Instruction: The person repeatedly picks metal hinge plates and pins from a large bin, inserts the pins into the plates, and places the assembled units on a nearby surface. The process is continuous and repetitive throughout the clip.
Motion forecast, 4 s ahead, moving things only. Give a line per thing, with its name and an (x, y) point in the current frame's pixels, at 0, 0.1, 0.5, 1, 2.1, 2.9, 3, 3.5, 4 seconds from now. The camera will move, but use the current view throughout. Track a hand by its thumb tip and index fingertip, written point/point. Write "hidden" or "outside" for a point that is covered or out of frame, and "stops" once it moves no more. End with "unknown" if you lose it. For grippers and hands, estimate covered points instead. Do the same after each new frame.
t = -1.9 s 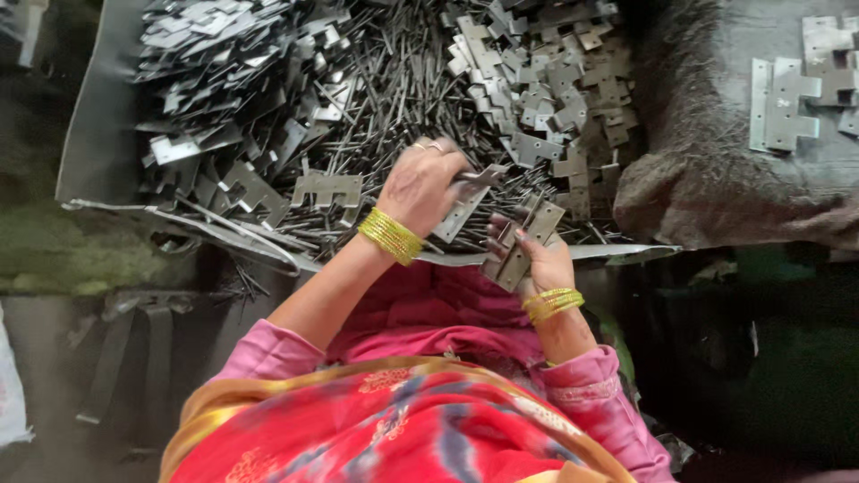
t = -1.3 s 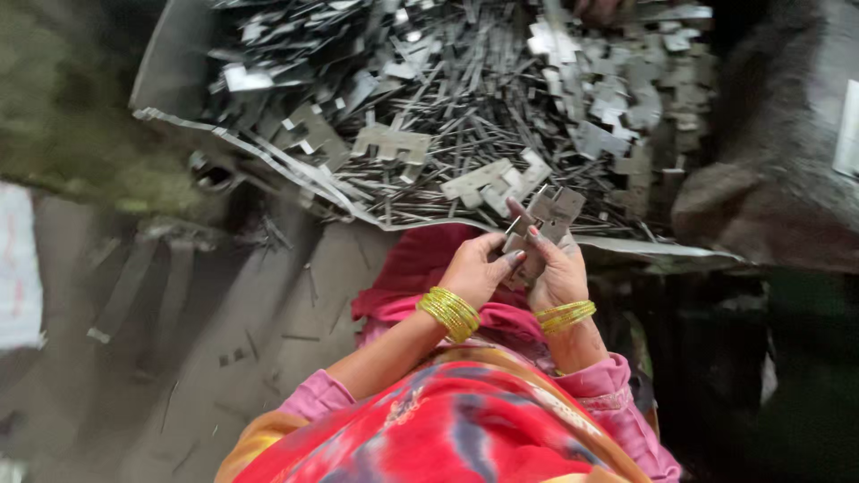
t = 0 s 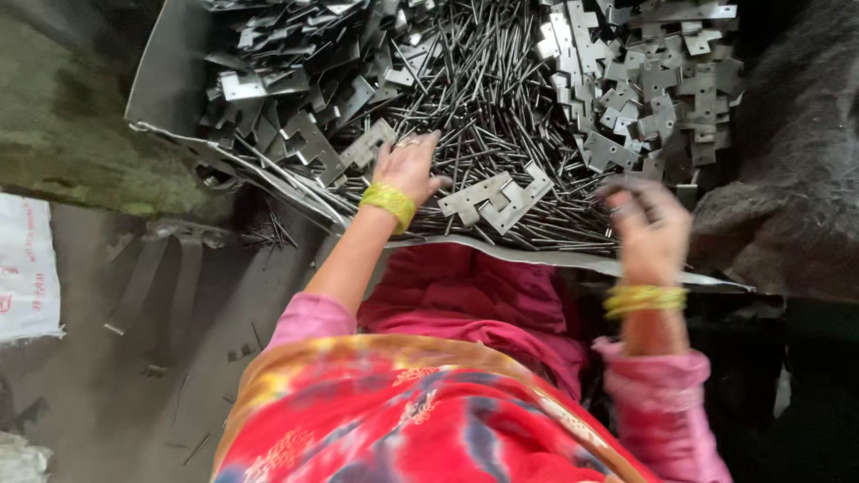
notched steel hinge plate: (368, 145) (346, 143) (361, 176) (327, 176) stops
notched steel hinge plate: (475, 196) (475, 196) (475, 196) (475, 196) hidden (507, 192) (492, 191) (484, 184) (500, 170)
notched steel hinge plate: hidden hidden hidden hidden hidden (727, 217) (643, 224) (573, 269) (586, 251)
steel hinge pin: hidden hidden hidden hidden hidden (710, 204) (666, 208) (573, 260) (583, 241)
left hand: (446, 181)/(435, 134) (431, 177)/(420, 143) (358, 152)/(328, 135) (322, 134)/(325, 141) (520, 153)/(521, 145) (472, 217)/(480, 202) (460, 225)/(461, 211) (458, 212)/(452, 179) (487, 189)/(486, 161)
right hand: (615, 201)/(613, 188) (541, 236)/(532, 226) (485, 269)/(472, 264) (507, 242)/(494, 239) (569, 187)/(572, 190) (761, 200)/(750, 188) (693, 202)/(671, 194) (600, 243)/(584, 232) (604, 228)/(596, 214)

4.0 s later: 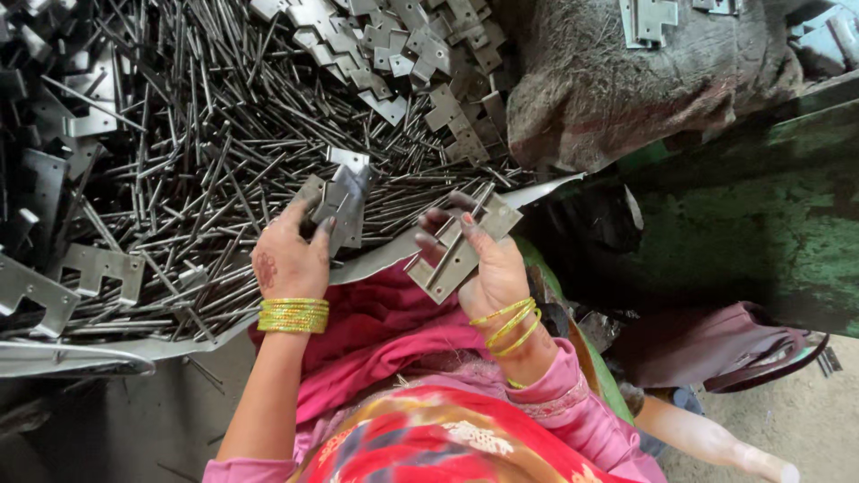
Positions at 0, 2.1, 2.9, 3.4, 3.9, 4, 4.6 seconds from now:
notched steel hinge plate: (333, 195) (268, 268) (301, 240) (297, 247) (313, 233) (314, 230) (279, 283)
notched steel hinge plate: (464, 247) hidden (478, 158) (495, 132) (514, 105) (550, 131) (388, 216)
steel hinge pin: (458, 237) hidden (478, 148) (460, 133) (443, 119) (466, 106) (376, 217)
left hand: (331, 220)/(312, 190) (356, 283)/(344, 280) (316, 266)/(283, 243) (309, 266)/(252, 241) (316, 261)/(272, 241) (320, 263)/(277, 241) (278, 271)/(268, 253)
right hand: (471, 217)/(458, 200) (381, 158)/(394, 135) (505, 121)/(472, 103) (372, 172)/(398, 156) (469, 122)/(485, 121) (536, 102)/(557, 88) (367, 200)/(362, 191)

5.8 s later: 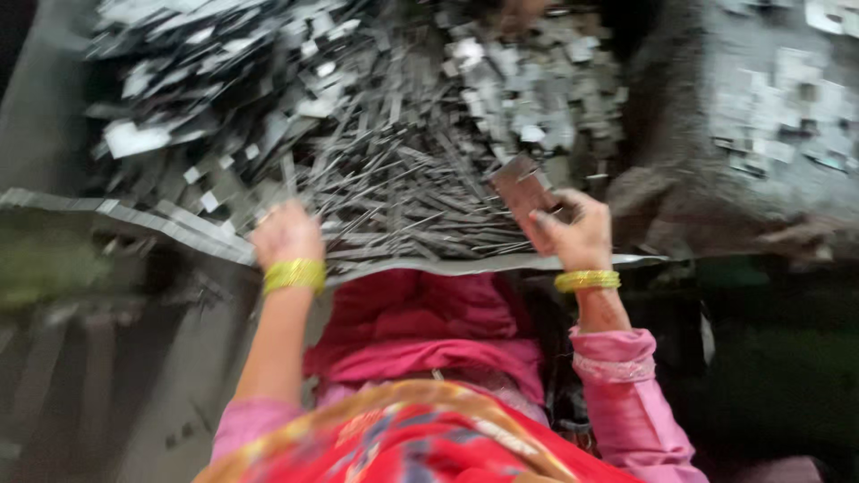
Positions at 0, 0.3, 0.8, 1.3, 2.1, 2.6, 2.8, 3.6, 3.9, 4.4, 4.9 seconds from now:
notched steel hinge plate: (330, 207) (354, 204) (450, 161) hidden hidden (523, 179) (413, 197) (361, 201) (386, 204) (434, 262) (418, 266)
notched steel hinge plate: (526, 204) (725, 119) hidden hidden hidden hidden hidden hidden hidden hidden hidden
notched steel hinge plate: (526, 204) (724, 120) hidden hidden hidden hidden hidden hidden hidden hidden hidden
notched steel hinge plate: hidden hidden hidden (538, 184) outside (755, 184) (610, 207) (545, 157) (487, 198) (474, 214) (442, 242)
steel hinge pin: hidden hidden hidden (521, 169) (789, 100) (674, 170) (563, 200) (547, 138) (480, 181) (471, 198) hidden
left hand: (320, 218)/(297, 213) (355, 222)/(337, 204) (434, 205)/(433, 182) (406, 245)/(397, 232) (547, 195)/(545, 193) (488, 195)/(486, 185) (393, 202)/(386, 195) (352, 202)/(347, 194) (377, 191)/(380, 178) (444, 248)/(432, 227) (420, 256)/(418, 227)
right hand: (536, 212)/(543, 198) (719, 128)/(772, 124) (772, 25)/(789, 15) (518, 167)/(505, 166) (807, 152)/(831, 153) (701, 205)/(727, 204) (601, 217)/(627, 205) (548, 130)/(542, 123) (486, 159)/(466, 162) (482, 194)/(458, 192) (485, 181)/(455, 177)

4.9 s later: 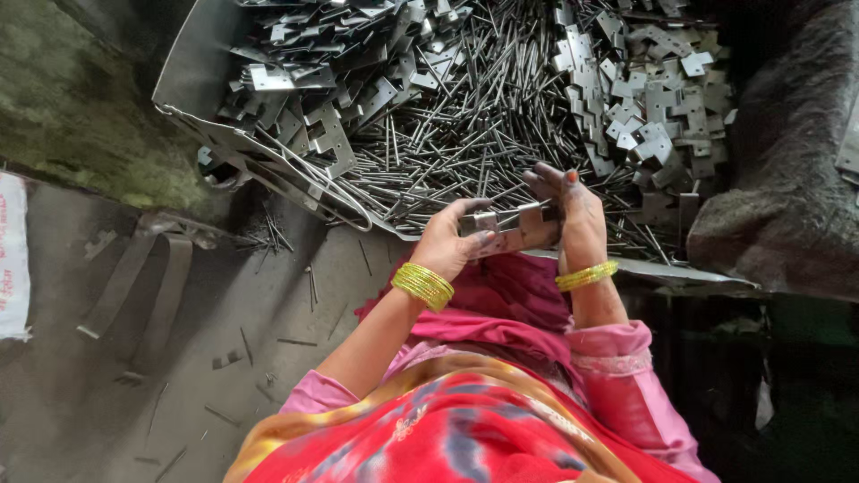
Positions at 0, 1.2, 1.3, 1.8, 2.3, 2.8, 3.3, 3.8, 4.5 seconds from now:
notched steel hinge plate: (511, 232) outside outside hidden hidden hidden hidden hidden hidden
notched steel hinge plate: (517, 225) outside outside hidden hidden hidden hidden hidden hidden
notched steel hinge plate: hidden (376, 149) (384, 150) (444, 151) hidden hidden hidden (568, 219) (478, 264)
notched steel hinge plate: hidden hidden hidden hidden (622, 156) (562, 124) (673, 230) (584, 231) (492, 262)
left hand: (491, 235)/(494, 207) (371, 196)/(366, 163) (388, 199)/(382, 163) (455, 194)/(436, 149) (473, 211)/(469, 189) (471, 212)/(470, 202) (605, 145)/(608, 139) (572, 177)/(569, 170) (463, 261)/(470, 251)
right hand: (577, 170)/(542, 164) outside outside (755, 113)/(735, 117) (613, 148)/(615, 128) (564, 136)/(573, 140) (679, 211)/(668, 200) (602, 204)/(578, 193) (505, 251)/(511, 208)

